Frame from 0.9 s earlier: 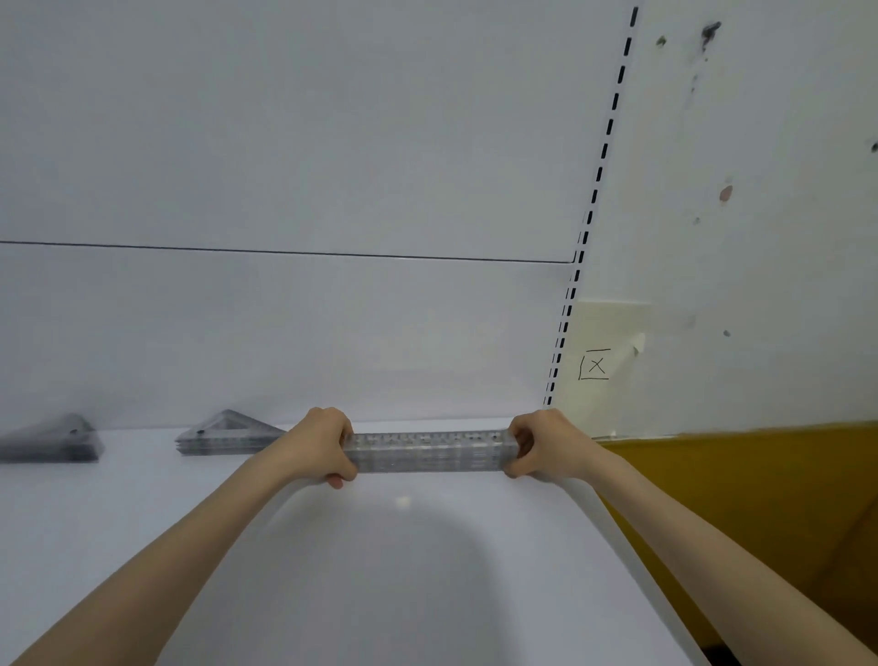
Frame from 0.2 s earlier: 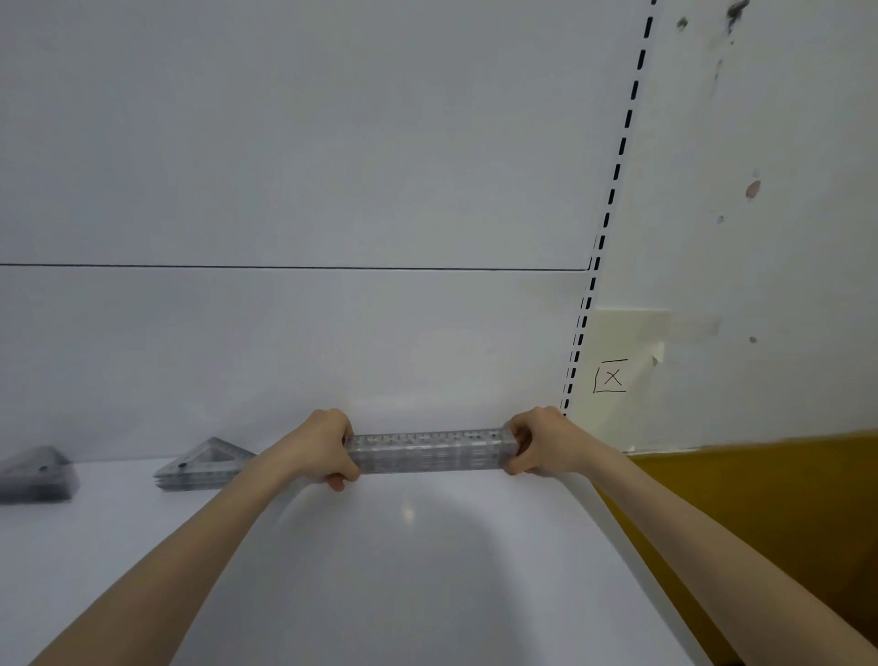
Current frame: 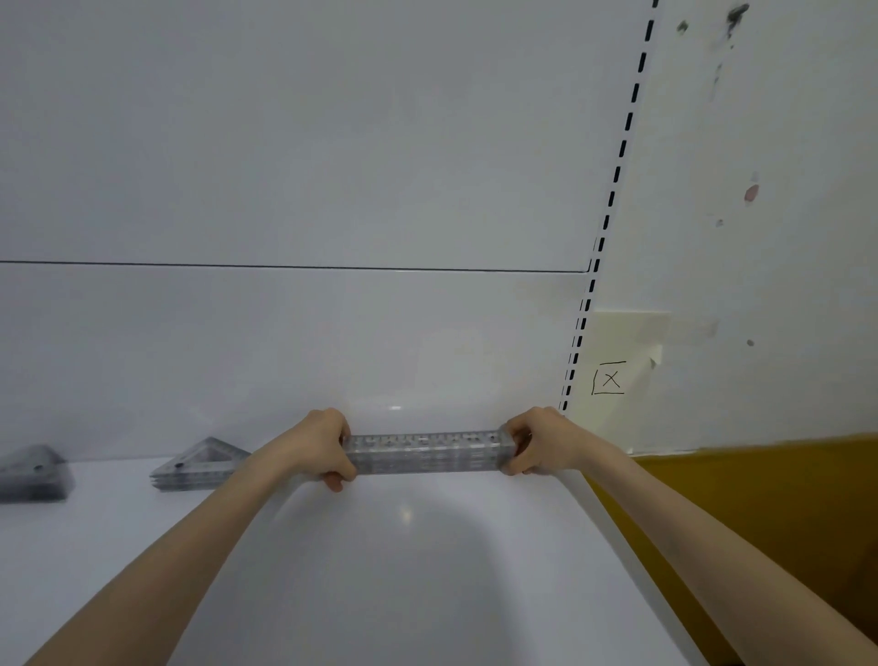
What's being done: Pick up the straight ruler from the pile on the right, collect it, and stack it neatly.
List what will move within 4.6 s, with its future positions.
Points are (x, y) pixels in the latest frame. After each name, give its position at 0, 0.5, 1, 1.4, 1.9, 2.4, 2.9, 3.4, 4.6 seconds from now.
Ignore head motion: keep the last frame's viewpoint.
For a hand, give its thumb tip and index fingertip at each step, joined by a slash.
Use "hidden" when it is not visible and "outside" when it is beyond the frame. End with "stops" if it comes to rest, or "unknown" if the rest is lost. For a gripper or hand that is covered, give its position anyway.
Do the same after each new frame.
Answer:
left hand: (346, 475)/(340, 458) (350, 478)/(342, 460) (344, 490)/(329, 477) (343, 486)/(330, 481) (343, 482)/(331, 471) (342, 475)/(336, 466) (340, 473)/(334, 466) (340, 474)/(337, 466) (341, 472)/(335, 476)

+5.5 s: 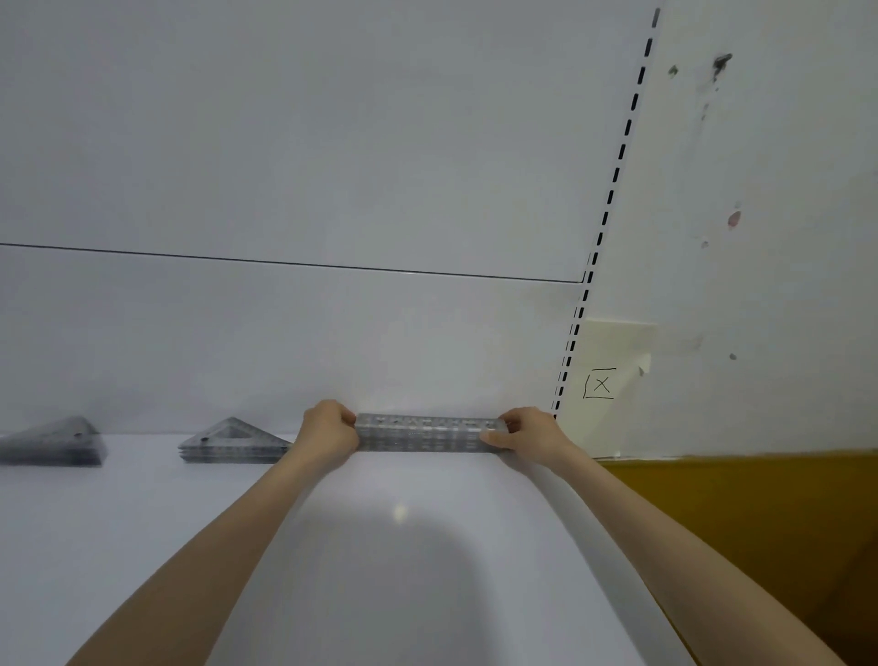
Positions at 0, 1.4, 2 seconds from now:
left hand: (345, 443)/(357, 430) (359, 446)/(343, 440) (355, 447)/(342, 443)
right hand: (481, 434)/(494, 434) (493, 446)/(516, 446) (500, 453)/(514, 442)

